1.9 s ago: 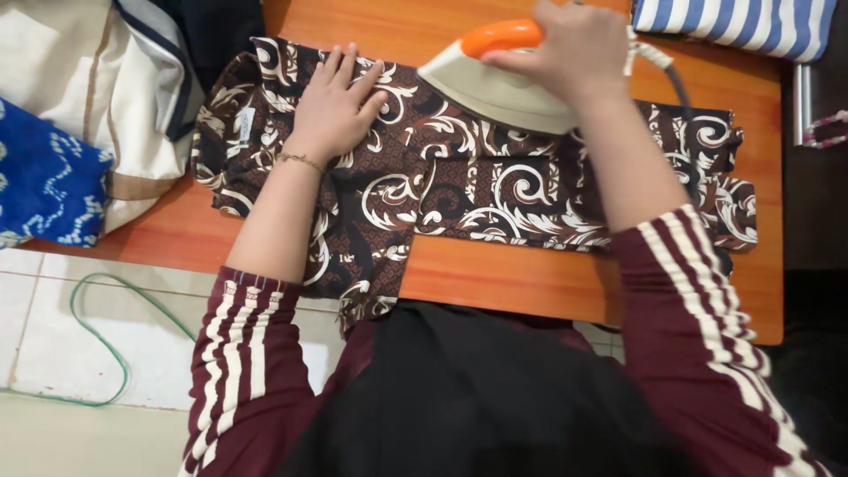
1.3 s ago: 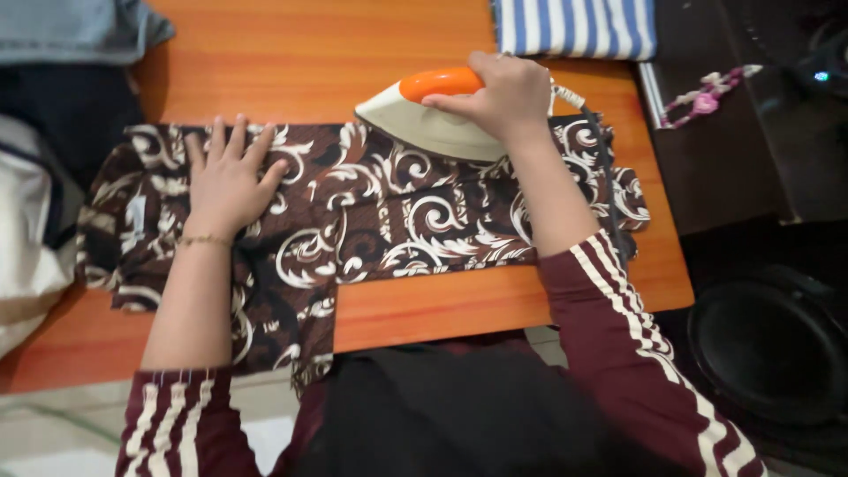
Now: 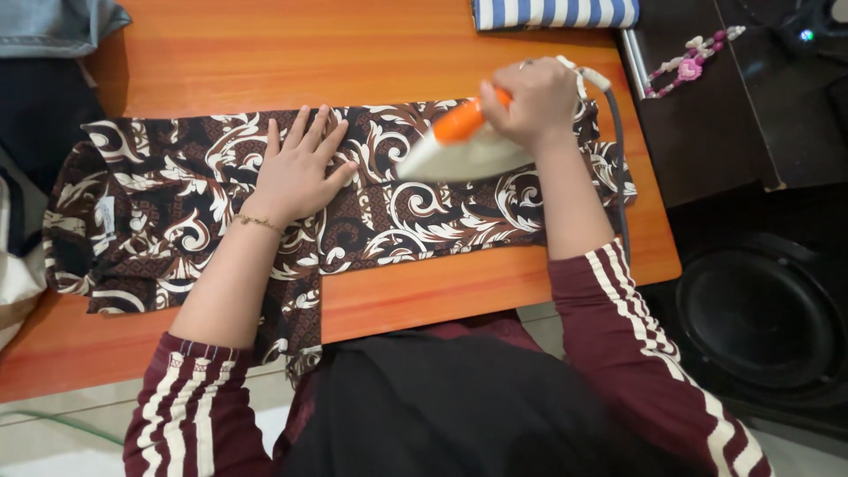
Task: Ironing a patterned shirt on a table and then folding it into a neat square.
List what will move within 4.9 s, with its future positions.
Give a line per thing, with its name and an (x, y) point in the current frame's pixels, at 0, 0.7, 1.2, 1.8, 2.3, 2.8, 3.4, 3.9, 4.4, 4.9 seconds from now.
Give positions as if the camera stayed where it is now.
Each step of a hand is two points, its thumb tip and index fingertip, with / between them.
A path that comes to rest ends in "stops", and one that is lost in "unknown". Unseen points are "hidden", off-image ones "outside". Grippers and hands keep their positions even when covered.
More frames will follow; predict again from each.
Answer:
white iron with orange handle: (488, 135) (488, 120) (485, 121) (481, 131) (485, 118) (539, 122) (555, 112) (643, 113) (661, 191) (645, 193)
left hand: (356, 163)/(346, 122) (356, 167)/(347, 124) (357, 165)/(347, 124) (357, 165)/(348, 124) (357, 165)/(349, 124) (359, 166)/(346, 123) (358, 162)/(343, 118) (340, 171)/(327, 127) (324, 188)/(311, 138) (189, 213)/(169, 165)
right hand: (487, 82)/(503, 103) (488, 55)/(510, 84) (481, 63)/(505, 87) (482, 73)/(500, 94) (481, 56)/(508, 84) (513, 111)/(573, 90) (526, 89)/(590, 80) (666, 65)/(705, 73) (689, 162)/(695, 155) (615, 124)/(629, 82)

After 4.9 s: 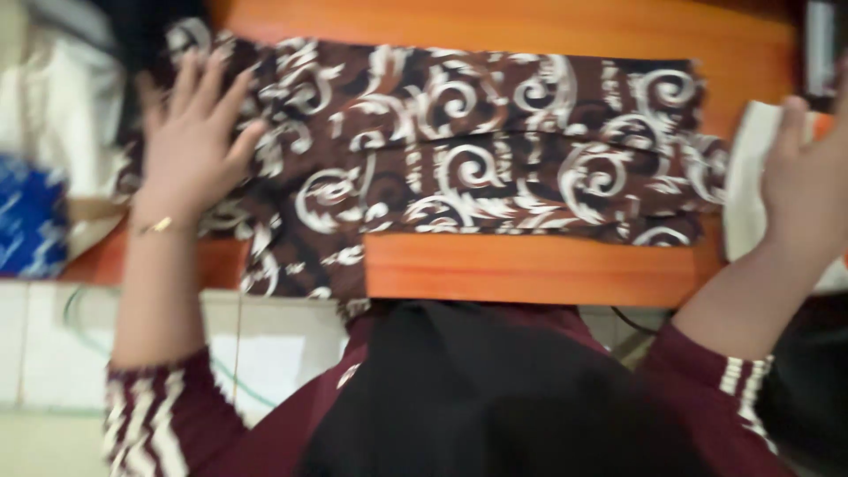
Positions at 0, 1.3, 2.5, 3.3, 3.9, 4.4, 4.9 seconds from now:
white iron with orange handle: (768, 186) (797, 202) stops
brown and white patterned shirt: (404, 146) (385, 138) (430, 122) (417, 128) (410, 128) (420, 123) (432, 115)
left hand: (263, 125)/(250, 72) (281, 208)/(258, 182) (427, 163)/(413, 117) (248, 35)/(219, 47) (257, 54)/(239, 27) (251, 28)/(226, 35) outside
right hand: (755, 94)/(794, 41) (590, 65)/(590, 43) (443, 236)/(445, 196) (681, 70)/(707, 61) (663, 71)/(694, 76) (695, 74)/(716, 72) (689, 207)/(675, 161)

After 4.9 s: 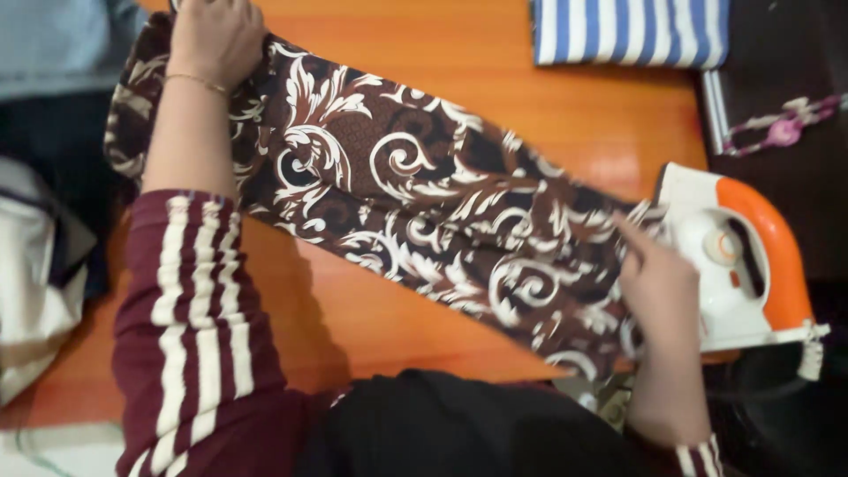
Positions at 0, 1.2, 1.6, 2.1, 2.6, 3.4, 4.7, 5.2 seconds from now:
white iron with orange handle: (729, 261) (729, 261) (729, 261) (729, 261) (729, 261) (729, 261) (729, 261) (645, 172)
brown and white patterned shirt: (391, 186) (438, 111) (440, 105) (442, 106) (427, 68) (428, 110) stops
left hand: (248, 18)/(243, 21) outside (393, 124)/(437, 88) (400, 265)/(427, 254) (339, 49)/(379, 65) (366, 239)/(322, 163) (490, 270)/(505, 215) (399, 244)/(374, 231)
right hand: (635, 254)/(616, 213) (523, 257)/(513, 218) (565, 219)/(522, 199) (552, 218)/(532, 215) (510, 52)/(487, 70) (517, 224)/(545, 154) (702, 126)/(748, 101) (685, 184)/(713, 158)

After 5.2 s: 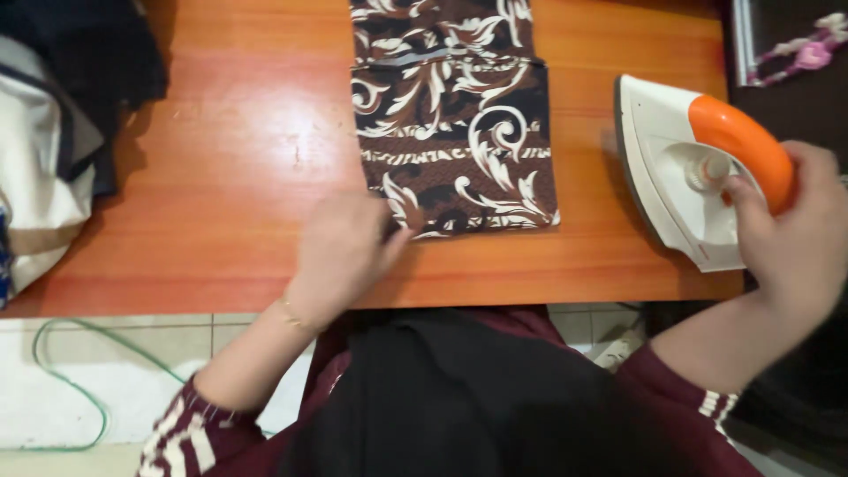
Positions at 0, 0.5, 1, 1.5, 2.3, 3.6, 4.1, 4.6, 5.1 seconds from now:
white iron with orange handle: (700, 170) (449, 181) (464, 168) (445, 184) (449, 188) (449, 153) (453, 103) (449, 99) (489, 90)
left hand: (415, 237)/(388, 222) (389, 246)/(367, 241) (367, 236)/(347, 247) (349, 243)/(327, 248) (400, 128)/(414, 99) (472, 276)/(481, 265) (473, 303)/(511, 234) (476, 286)/(500, 212) (479, 287)/(503, 215)
right hand: (737, 178)/(775, 150) (490, 167)/(484, 133) (440, 164)/(512, 136) (416, 204)/(492, 170) (410, 207)/(482, 181) (416, 188)/(482, 142) (413, 108)/(478, 73) (400, 103)/(470, 63) (452, 77)/(515, 55)

